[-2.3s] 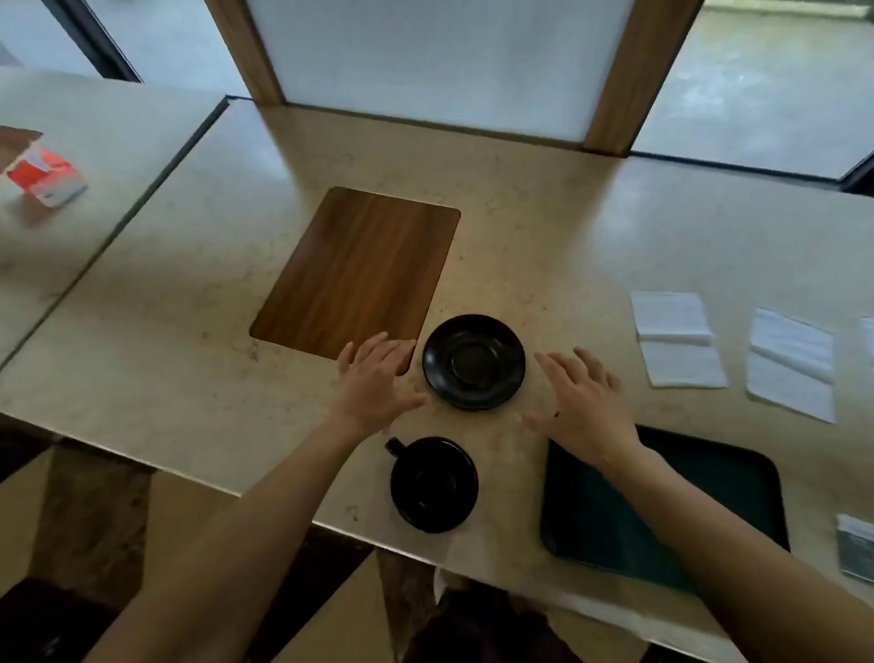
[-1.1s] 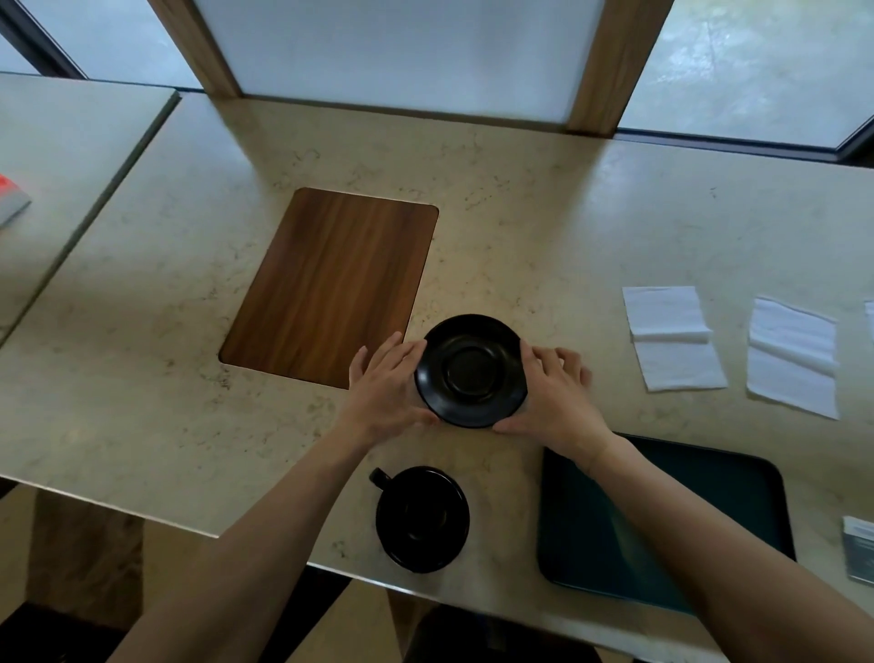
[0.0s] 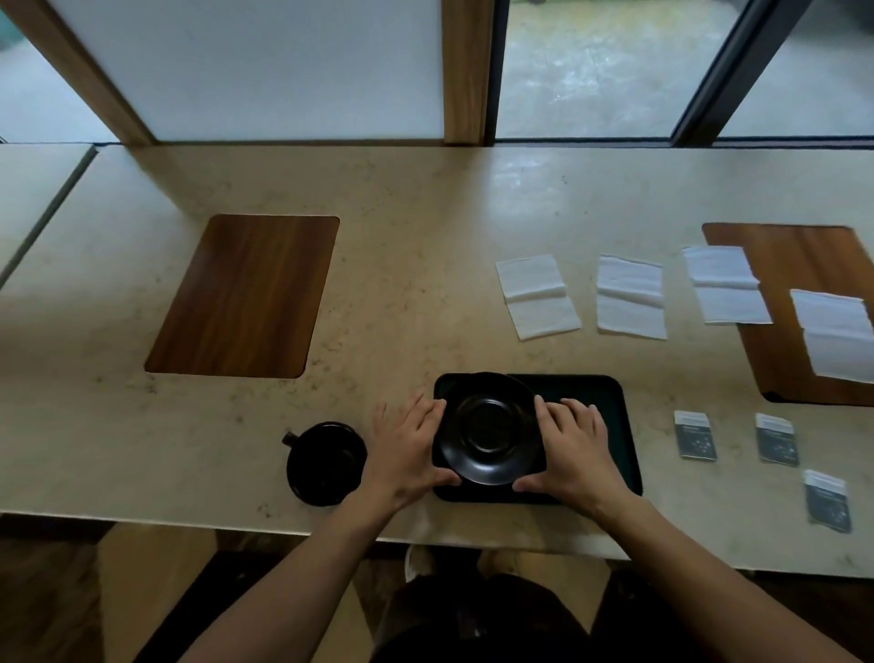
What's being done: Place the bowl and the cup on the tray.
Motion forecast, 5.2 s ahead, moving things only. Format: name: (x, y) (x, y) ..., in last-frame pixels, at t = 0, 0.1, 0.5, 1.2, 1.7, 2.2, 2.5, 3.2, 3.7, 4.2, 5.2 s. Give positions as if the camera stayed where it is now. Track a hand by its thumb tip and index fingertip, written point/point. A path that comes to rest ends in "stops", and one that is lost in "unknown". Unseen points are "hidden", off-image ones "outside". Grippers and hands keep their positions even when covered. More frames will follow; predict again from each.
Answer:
black saucer: (488, 429) (487, 431) (483, 433) (480, 471) stops
black cup with handle: (326, 463) (326, 463) (326, 463) (326, 463) (326, 463) (326, 464) (327, 464) (403, 427) (482, 416) (484, 422) (481, 429)
left hand: (459, 474)/(437, 395) (458, 477)/(436, 398) (454, 479)/(431, 401) (395, 457)/(385, 395) (285, 445)/(297, 424) (288, 441)/(299, 427) (288, 442)/(299, 430) (361, 405)/(367, 396) (438, 405)/(438, 394) (438, 413)/(439, 404) (453, 377)/(452, 365)
right hand: (509, 479)/(537, 392) (508, 482)/(535, 394) (501, 484)/(527, 399) (455, 485)/(476, 400) (334, 521)/(363, 442) (317, 512)/(353, 431) (315, 511)/(351, 427) (401, 474)/(425, 388) (495, 466)/(494, 380) (502, 471)/(498, 383) (542, 399)/(555, 353)

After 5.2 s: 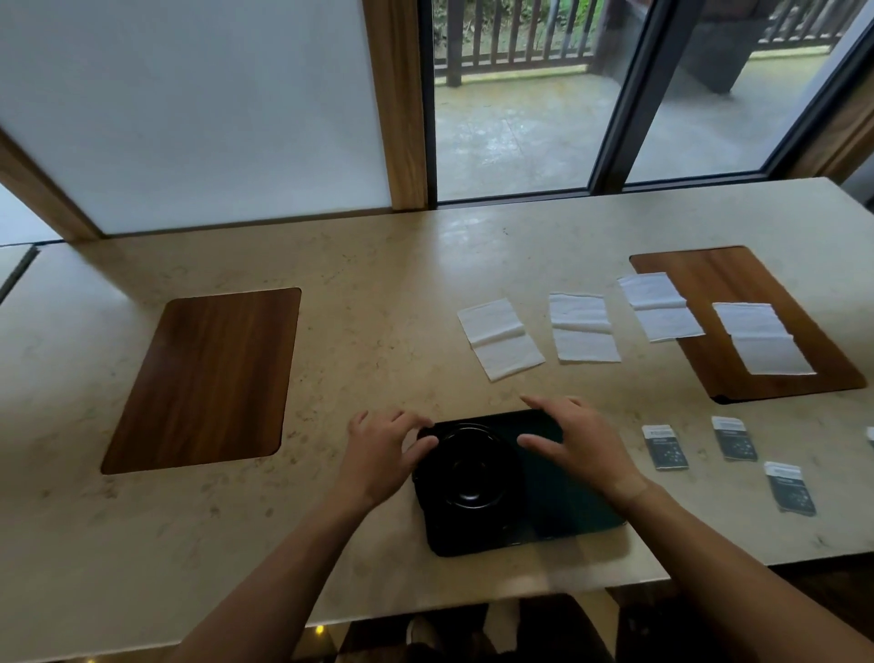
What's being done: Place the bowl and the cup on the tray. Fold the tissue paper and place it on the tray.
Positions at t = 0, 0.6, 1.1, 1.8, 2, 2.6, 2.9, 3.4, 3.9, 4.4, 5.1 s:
white tissue paper: (500, 339) (500, 339) (500, 339) (500, 334) (501, 334) (514, 321) (511, 330) (508, 341) (508, 339) (516, 334) (516, 334)
left hand: (435, 427)/(431, 415) (504, 362)/(491, 353) (487, 345)/(474, 332) (481, 346)/(471, 335) (478, 346)/(471, 340) (481, 320)/(479, 322) (481, 319)/(477, 324) (484, 346)/(475, 328) (480, 347)/(471, 331) (523, 328)/(516, 316) (554, 320)/(552, 319)
right hand: (522, 434)/(526, 388) (587, 355)/(580, 327) (552, 339)/(549, 319) (523, 341)/(521, 324) (521, 337)/(523, 328) (528, 310)/(531, 314) (528, 337)/(533, 330) (524, 348)/(526, 333) (520, 351)/(527, 321) (573, 325)/(577, 310) (602, 331)/(606, 327)

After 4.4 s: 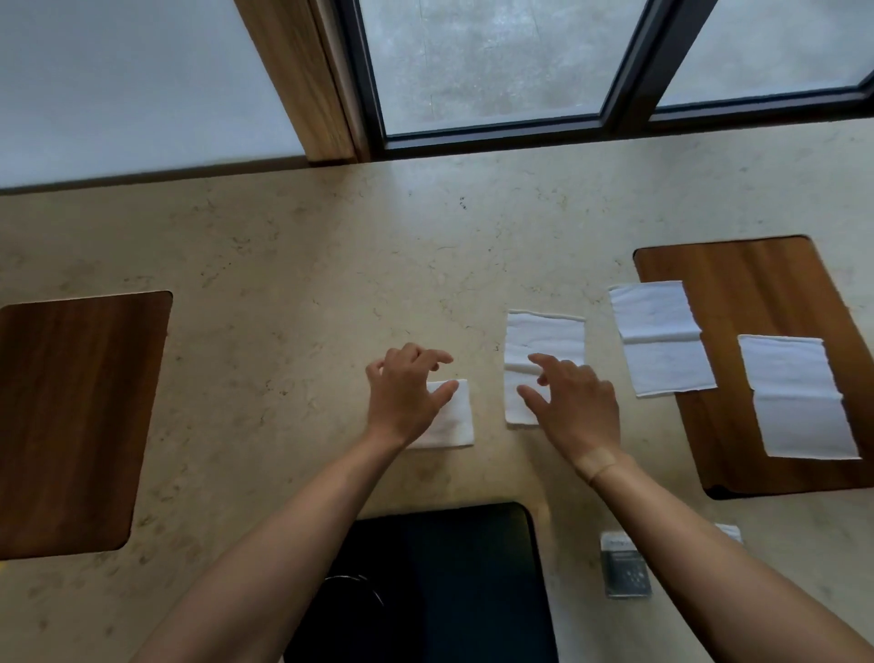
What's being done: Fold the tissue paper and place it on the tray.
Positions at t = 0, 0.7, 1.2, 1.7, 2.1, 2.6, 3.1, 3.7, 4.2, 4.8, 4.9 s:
white tissue paper: (542, 355) (551, 369) (537, 374) (450, 396) (424, 419) (430, 414) (429, 411) (441, 413) stops
left hand: (458, 380)/(451, 359) (508, 359)/(506, 356) (493, 345)/(495, 346) (411, 381)/(404, 367) (388, 408)/(384, 395) (393, 405)/(390, 388) (390, 409)/(385, 389) (428, 399)/(420, 382) (578, 373)/(571, 352) (634, 345)/(626, 322) (636, 345)/(628, 323)
right hand: (527, 382)/(538, 352) (572, 378)/(579, 370) (561, 369)/(569, 366) (482, 395)/(489, 389) (454, 416)/(460, 401) (458, 407)/(466, 388) (457, 403)/(470, 381) (503, 401)/(522, 375) (667, 384)/(687, 359) (692, 350)/(702, 322) (688, 349)/(695, 322)

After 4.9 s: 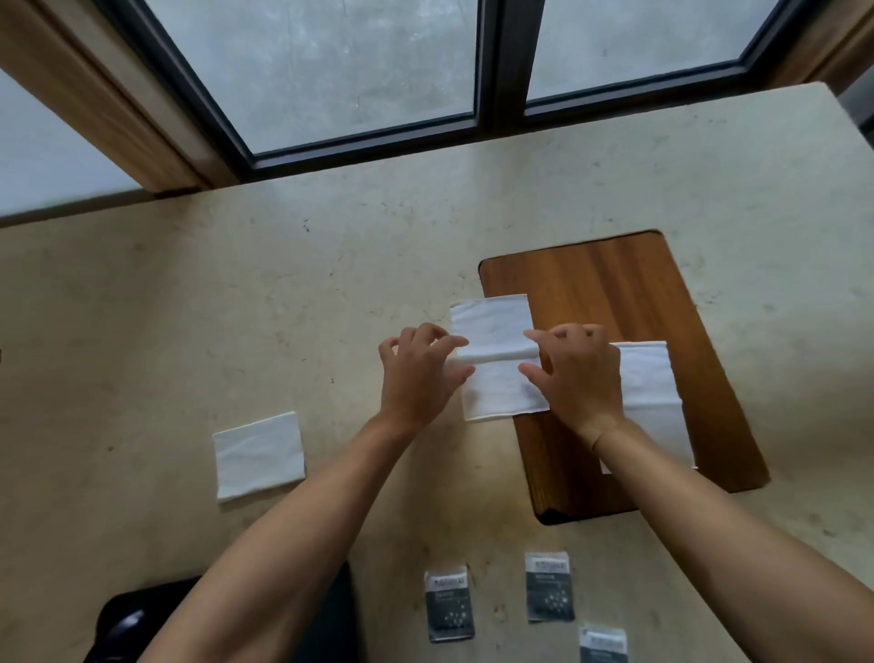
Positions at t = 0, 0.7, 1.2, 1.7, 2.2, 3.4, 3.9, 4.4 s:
white tissue paper: (497, 357) (494, 369) (406, 406) (273, 430) (239, 460) (259, 465) stops
left hand: (467, 367)/(460, 344) (458, 353)/(458, 352) (363, 379)/(365, 375) (226, 446)/(224, 430) (200, 469)/(188, 450) (213, 463)/(205, 443) (372, 434)/(370, 412) (560, 412)/(553, 392)
right hand: (523, 367)/(532, 336) (522, 360)/(529, 360) (436, 404)/(443, 404) (299, 423)/(305, 419) (271, 445)/(284, 424) (296, 446)/(318, 406) (450, 438)/(471, 405) (636, 433)/(658, 404)

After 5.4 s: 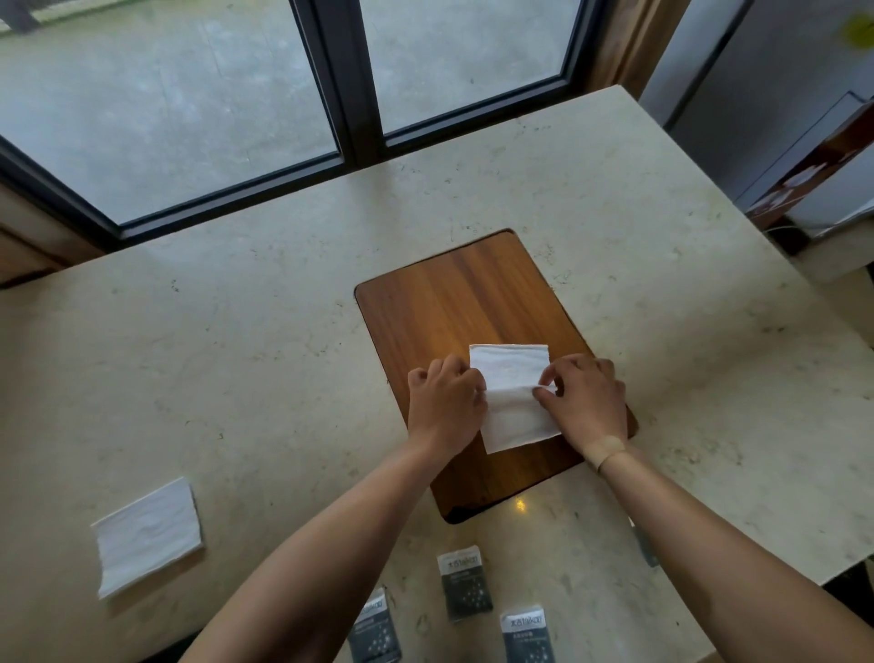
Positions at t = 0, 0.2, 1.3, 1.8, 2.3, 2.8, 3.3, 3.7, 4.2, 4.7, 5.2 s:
white tissue paper: (515, 395) (501, 396) (167, 497) (82, 546) (131, 541) (142, 537) (141, 537) (151, 534) (152, 536) (144, 542) (111, 566)
left hand: (478, 388)/(478, 386) (463, 378)/(467, 381) (111, 519)/(111, 512) (44, 560)/(38, 555) (89, 551)/(86, 539) (103, 551)/(85, 541) (101, 551)/(81, 547) (107, 533)/(91, 515) (117, 535)/(99, 528) (103, 534)/(95, 537) (61, 554)/(65, 551)
right hand: (535, 387)/(544, 383) (523, 388)/(531, 384) (196, 464)/(209, 455) (122, 518)/(125, 505) (163, 520)/(165, 496) (173, 513)/(178, 481) (176, 515)/(182, 464) (173, 508)/(188, 462) (179, 499)/(186, 487) (175, 502)/(191, 494) (140, 523)/(164, 507)

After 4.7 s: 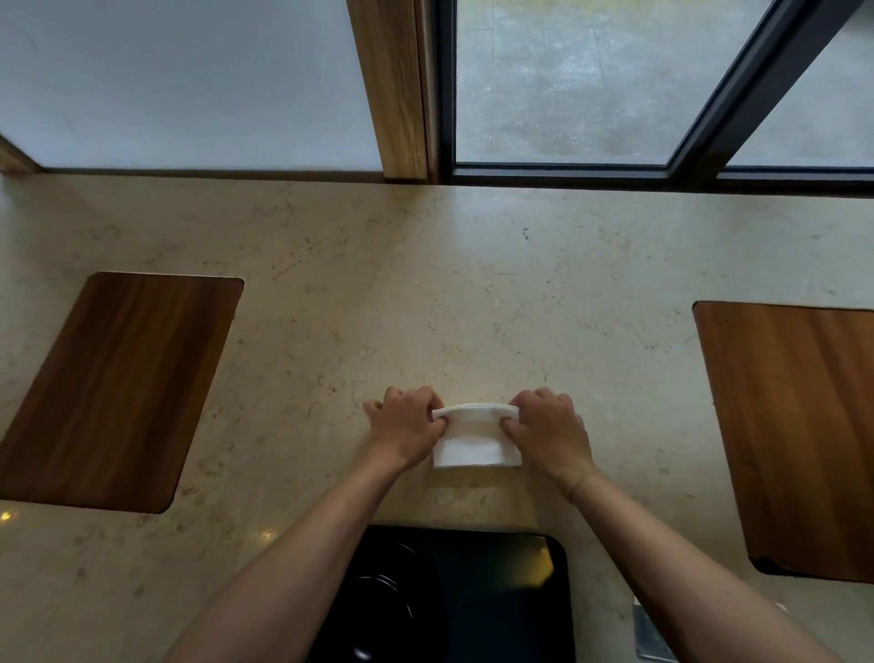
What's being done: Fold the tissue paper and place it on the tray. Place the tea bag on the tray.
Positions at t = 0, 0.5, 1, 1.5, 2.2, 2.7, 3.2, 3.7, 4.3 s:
white tissue paper: (477, 435) (491, 445) (510, 502) (508, 585) (505, 587) (505, 585) (507, 594) stops
left hand: (447, 411)/(441, 410) (456, 414)/(445, 412) (471, 478)/(459, 461) (466, 554)/(469, 519) (462, 554)/(464, 521) (463, 555)/(463, 522) (489, 543)/(485, 506) (613, 589)/(602, 551) (690, 632)/(667, 585)
right hand: (505, 415)/(511, 414) (523, 422)/(532, 418) (546, 485)/(559, 464) (536, 573)/(554, 520) (533, 569)/(549, 520) (532, 568)/(547, 523) (549, 567)/(562, 534) (678, 609)/(689, 576) outside/(823, 617)

